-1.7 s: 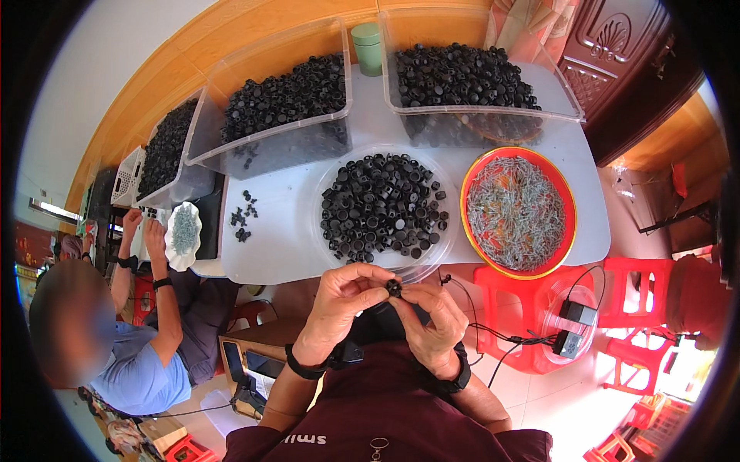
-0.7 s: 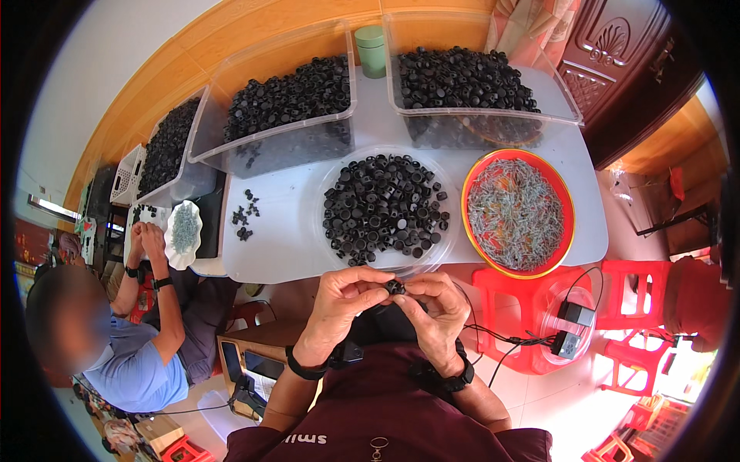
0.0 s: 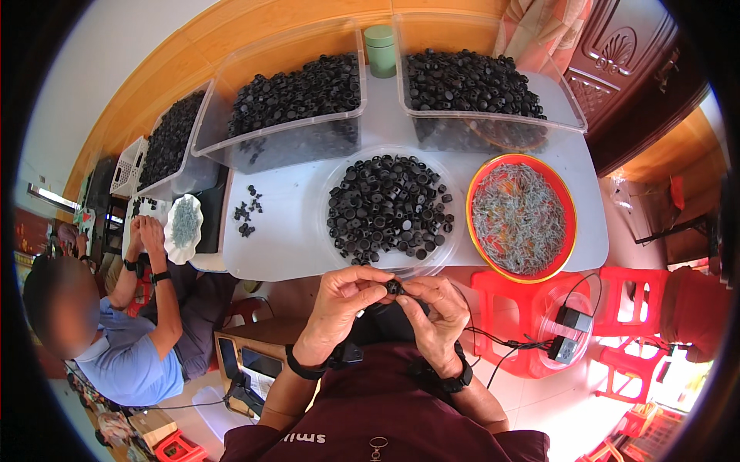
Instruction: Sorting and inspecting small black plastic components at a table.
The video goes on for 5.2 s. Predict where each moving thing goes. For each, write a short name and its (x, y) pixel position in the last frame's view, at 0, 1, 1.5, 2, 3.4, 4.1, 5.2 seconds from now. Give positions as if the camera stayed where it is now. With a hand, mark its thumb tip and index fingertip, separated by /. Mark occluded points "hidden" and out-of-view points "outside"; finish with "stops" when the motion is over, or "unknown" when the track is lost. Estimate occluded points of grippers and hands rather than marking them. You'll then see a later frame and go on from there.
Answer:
small black plastic insert: hidden hidden hidden hidden (414, 251) (386, 280) (379, 281)
left hand: (381, 290)/(388, 276) (384, 290)/(391, 278) (381, 281)/(385, 275) (385, 277)/(393, 264) (358, 276)/(364, 260) (370, 278)/(383, 269) (371, 283)/(375, 273)
right hand: (399, 299)/(406, 286) (394, 294)/(402, 284) (388, 288)/(397, 278) (388, 280)/(394, 271) (424, 254)/(421, 246) (388, 287)/(387, 272) (507, 228)/(507, 222)

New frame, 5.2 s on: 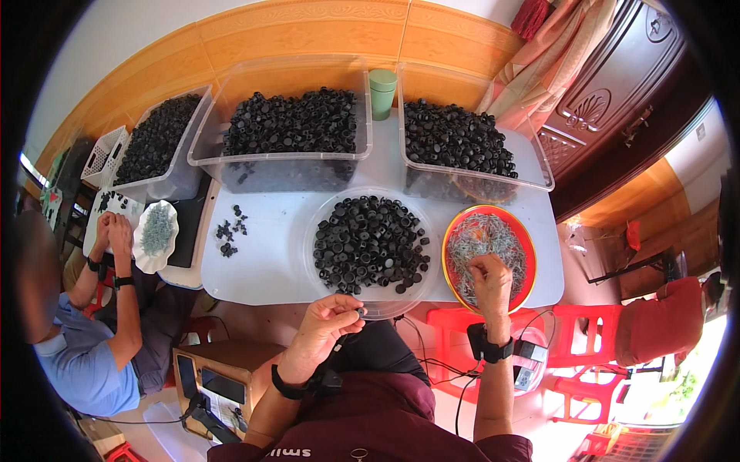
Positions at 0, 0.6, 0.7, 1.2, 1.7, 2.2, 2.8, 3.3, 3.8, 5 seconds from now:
small black plastic insert: (361, 312) (365, 309) (368, 310) (366, 314) (365, 315) (363, 315) (364, 317) (384, 322) (390, 332) (383, 362)
thin metal spring: hidden (461, 272) (430, 285) (370, 309) (369, 316) (368, 317) hidden hidden hidden hidden
left hand: (353, 313)/(357, 304) (356, 314)/(360, 301) (358, 315)/(362, 302) (358, 320)/(360, 307) (359, 320)/(361, 307) (358, 322)/(359, 309) (359, 324)/(361, 311) (378, 323)/(383, 317) (380, 331)/(384, 324) (357, 288)/(354, 280)
right hand: (474, 269)/(475, 263) (465, 274)/(466, 264) (434, 292)/(435, 281) (379, 316)/(381, 304) (379, 320)/(378, 311) (379, 322)/(376, 313) (378, 321)/(375, 314) (391, 326)/(393, 322) (389, 340)/(397, 331) (381, 364)/(383, 358)

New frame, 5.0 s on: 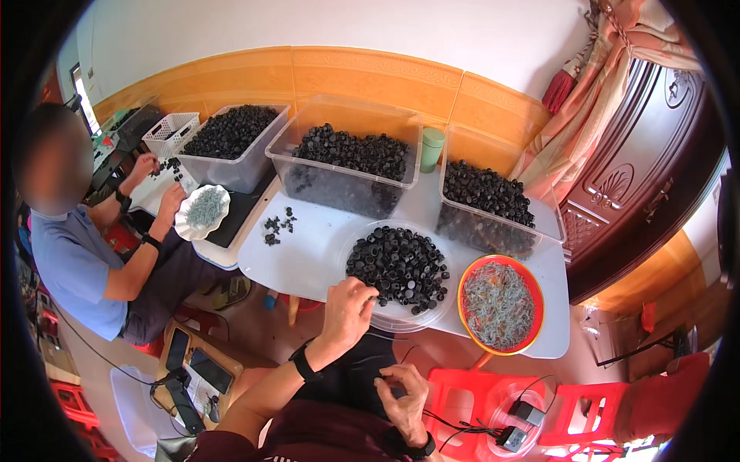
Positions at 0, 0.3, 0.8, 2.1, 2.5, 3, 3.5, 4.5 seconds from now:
small black plastic insert: (383, 378) (380, 378) (404, 364) (399, 353) (407, 354) (406, 355) (392, 348) hidden
black plastic cap: hidden hidden hidden hidden (392, 298) (392, 299) (377, 337) (381, 344)
left hand: (376, 305)/(377, 295) (388, 308)/(389, 301) (388, 303)/(393, 294) (378, 314)/(381, 307) (391, 303)/(388, 295) (391, 304)/(392, 294) (368, 335)/(379, 325) (370, 345)/(379, 333)
right hand: (380, 380)/(385, 372) (377, 380)/(381, 372) (399, 370)/(407, 358) (395, 360)/(402, 349) (405, 361)/(409, 351) (405, 360)/(410, 351) (389, 357)/(397, 345) (384, 355)/(391, 345)

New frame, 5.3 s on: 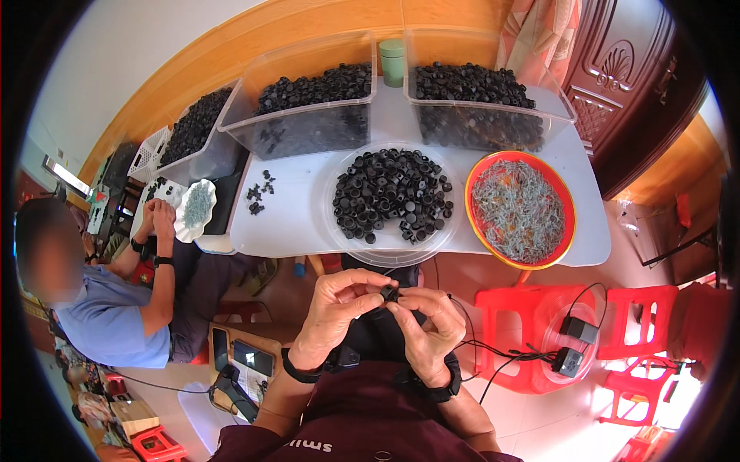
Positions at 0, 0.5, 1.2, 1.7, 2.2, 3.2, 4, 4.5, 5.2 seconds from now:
left hand: (380, 299)/(385, 282) (382, 302)/(388, 287) (385, 301)/(392, 291) (386, 301)/(391, 294) (392, 303)/(400, 297) (398, 290)/(413, 281) (380, 272)/(389, 254) (368, 266)/(376, 258) (366, 254)/(373, 246)
right hand: (391, 306)/(401, 301) (393, 307)/(405, 304) (390, 312)/(399, 307) (390, 312)/(396, 299) (395, 310)/(402, 302) (409, 293)/(413, 284) (484, 113)/(485, 94) (420, 240)/(422, 232) (430, 226)/(432, 214)

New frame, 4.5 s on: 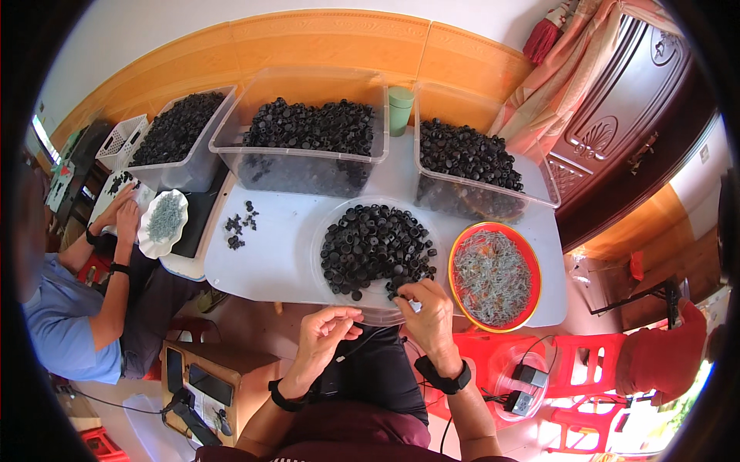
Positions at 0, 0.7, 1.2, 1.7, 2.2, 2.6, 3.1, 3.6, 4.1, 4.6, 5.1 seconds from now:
small black plastic insert: hidden hidden (403, 297) (387, 322) (378, 317) (378, 314) (386, 326) (383, 330) (402, 326) (415, 332) (414, 336)
thin metal spring: hidden hidden hidden hidden hidden (491, 277) (393, 322) hidden hidden hidden hidden
left hand: (350, 320)/(358, 312) (351, 309)/(357, 302) (356, 311)/(362, 303) (379, 318)/(381, 310) (371, 315)/(373, 309) (368, 315)/(372, 308) (375, 328)/(379, 317) (378, 335)/(378, 325) (389, 319)/(391, 315) (382, 287)/(388, 277) (378, 292)/(383, 287)
right hand: (401, 298)/(404, 291) (414, 287)/(418, 277) (404, 304)/(405, 292) (399, 323)/(401, 314) (483, 286)/(486, 280) (496, 276)/(492, 276) (402, 324)/(399, 319) (390, 333)/(390, 327) (399, 334)/(410, 323) (410, 337)/(419, 328) (408, 341)/(415, 332)

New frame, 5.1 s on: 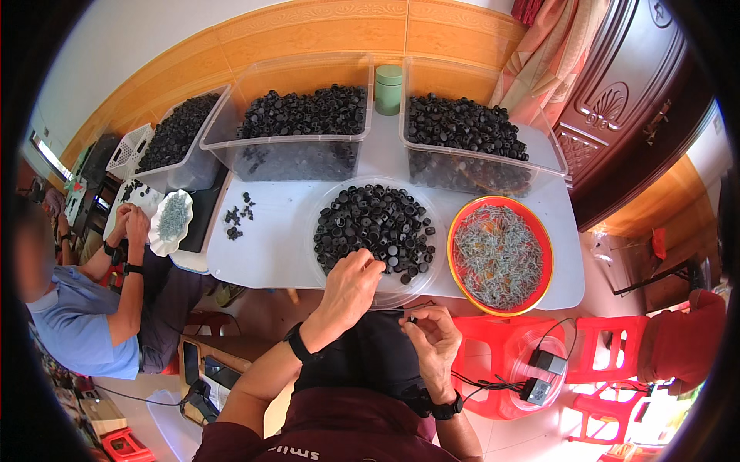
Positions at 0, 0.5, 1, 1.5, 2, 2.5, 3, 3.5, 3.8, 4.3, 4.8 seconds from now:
small black plastic insert: (413, 320) (409, 321) (406, 325) (410, 319) (376, 317) hidden hidden hidden hidden hidden hidden
black plastic cap: hidden hidden (392, 287) (373, 283) (362, 308) (367, 313) (367, 312) (371, 316) (373, 318) (375, 321) (377, 324)
left hand: (376, 275)/(380, 269) (370, 284)/(378, 274) (392, 293)/(396, 284) (382, 287)/(383, 281) (350, 307)/(362, 295) (355, 313)/(364, 299) (357, 314)/(366, 300) (361, 317)/(369, 303) (362, 321)/(371, 307) stops
right hand: (407, 326)/(414, 316) (403, 326)/(410, 317) (401, 330)/(408, 319) (406, 325)/(412, 316) (373, 329)/(380, 310) (372, 326)/(377, 310) (372, 325)/(378, 310) (371, 325)/(378, 313) (374, 329)/(385, 320) (374, 332)/(387, 328) (376, 333)/(388, 330)

